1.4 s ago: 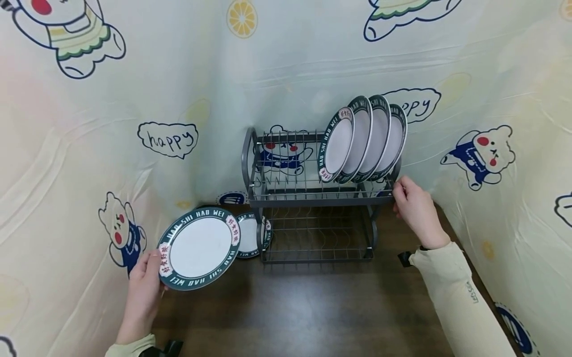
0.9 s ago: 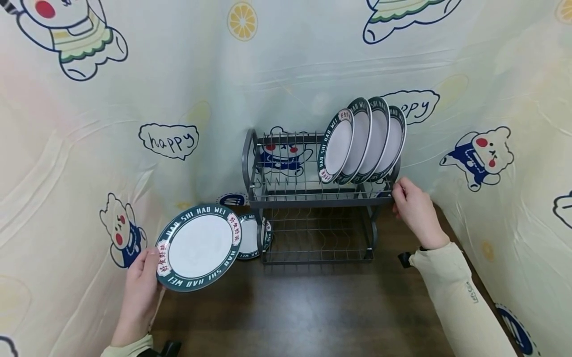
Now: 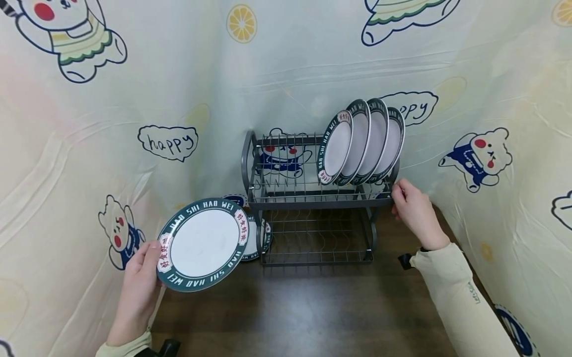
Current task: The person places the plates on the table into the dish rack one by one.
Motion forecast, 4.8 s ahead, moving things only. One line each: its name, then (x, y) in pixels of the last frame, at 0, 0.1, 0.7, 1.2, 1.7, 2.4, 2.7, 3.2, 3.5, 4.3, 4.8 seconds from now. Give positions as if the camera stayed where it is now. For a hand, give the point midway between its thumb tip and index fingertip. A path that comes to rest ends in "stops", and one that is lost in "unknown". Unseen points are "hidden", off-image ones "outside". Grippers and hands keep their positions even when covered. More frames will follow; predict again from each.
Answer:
white plate with green lettered rim: (203, 245) (203, 243) (209, 242) (213, 243) (224, 243) (233, 242) (237, 242) (244, 242) (252, 239) (264, 237) (280, 240)
left hand: (155, 243) (156, 241) (160, 240) (164, 239) (175, 236) (186, 234) (189, 234) (196, 232) (203, 229) (217, 226) (231, 224)
right hand: (387, 192) (387, 192) (390, 197) (389, 201) (376, 208) (362, 214) (357, 215) (352, 219) (351, 219) (345, 222) (342, 224)

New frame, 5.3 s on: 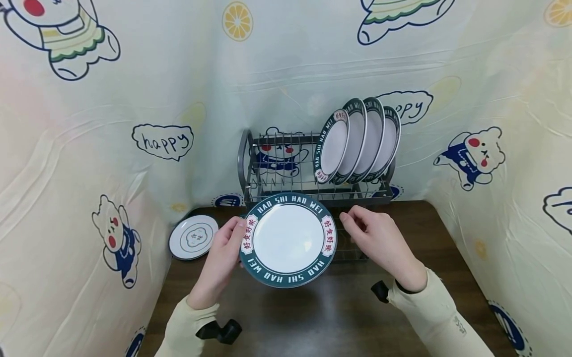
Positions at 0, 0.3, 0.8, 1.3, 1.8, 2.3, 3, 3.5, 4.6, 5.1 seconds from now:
white plate with green lettered rim: (288, 240) (294, 239) (301, 240) (308, 243) (311, 243) (310, 240) (320, 232) (327, 202) (317, 139) (317, 138)
left hand: (240, 224) (246, 223) (254, 224) (260, 224) (263, 225) (259, 223) (235, 200) stops
right hand: (337, 225) (337, 226) (337, 228) (337, 230) (340, 231) (341, 229) (353, 221) (365, 192) (346, 142) (331, 143)

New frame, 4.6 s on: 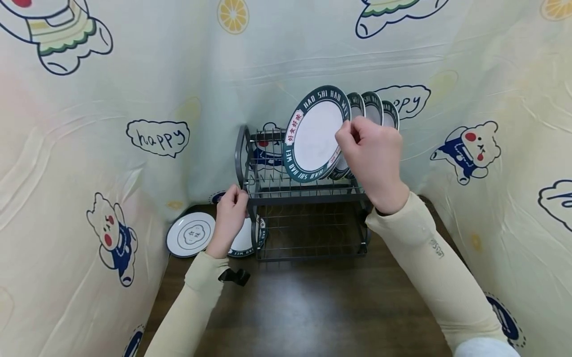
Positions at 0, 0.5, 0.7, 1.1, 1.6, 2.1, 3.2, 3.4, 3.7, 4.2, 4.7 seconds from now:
right hand: (346, 137) (330, 138) (329, 137) (329, 137) (325, 140) (319, 139) (319, 142) (319, 142) (320, 141) (326, 149) (345, 166)

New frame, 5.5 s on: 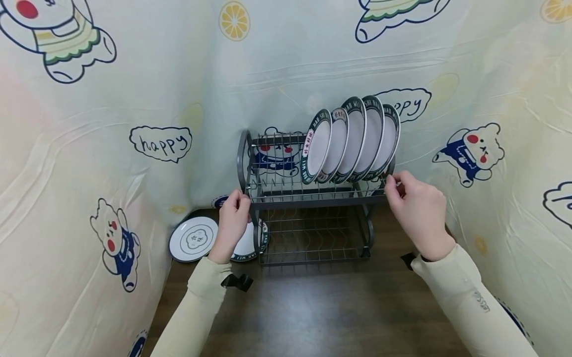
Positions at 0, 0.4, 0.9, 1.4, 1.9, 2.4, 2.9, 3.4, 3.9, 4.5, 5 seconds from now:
left hand: (237, 202) (237, 203) (237, 203) (236, 202) (226, 206) (206, 224) (206, 238) (208, 255) (213, 260) (220, 259) (225, 257)

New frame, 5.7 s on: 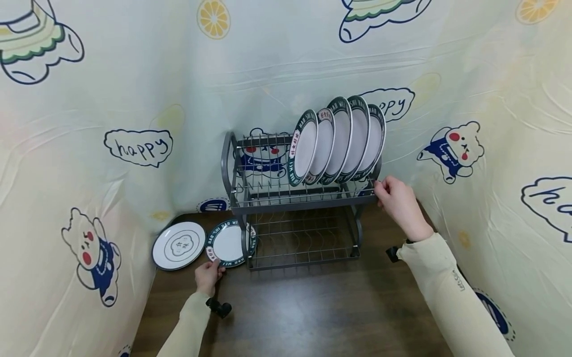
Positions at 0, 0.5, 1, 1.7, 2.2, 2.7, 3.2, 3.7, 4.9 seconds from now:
white plate with green lettered rim: (231, 243) (227, 245) (221, 249) (209, 251) (201, 248) (193, 244) (190, 241) (189, 238) (180, 229)
left hand: (210, 263) (205, 264) (197, 267) (184, 272) (175, 270) (164, 265) (159, 261) (153, 260) (139, 251)

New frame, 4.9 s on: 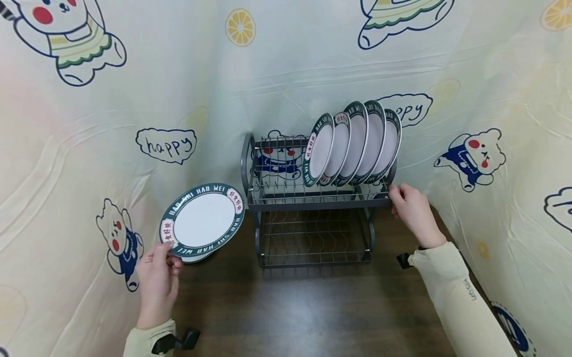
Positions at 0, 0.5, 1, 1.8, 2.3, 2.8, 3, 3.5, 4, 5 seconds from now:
white plate with green lettered rim: (203, 220) (203, 217) (208, 216) (230, 213) (240, 212) (253, 212) (260, 214) (283, 221) (299, 223) (307, 224)
left hand: (164, 240) (162, 238) (163, 235) (182, 228) (191, 224) (203, 224) (210, 224) (233, 228) (249, 228) (257, 225)
right hand: (386, 194) (385, 195) (386, 194) (387, 195) (400, 188) (373, 195) (356, 202) (334, 213) (337, 216) (341, 219)

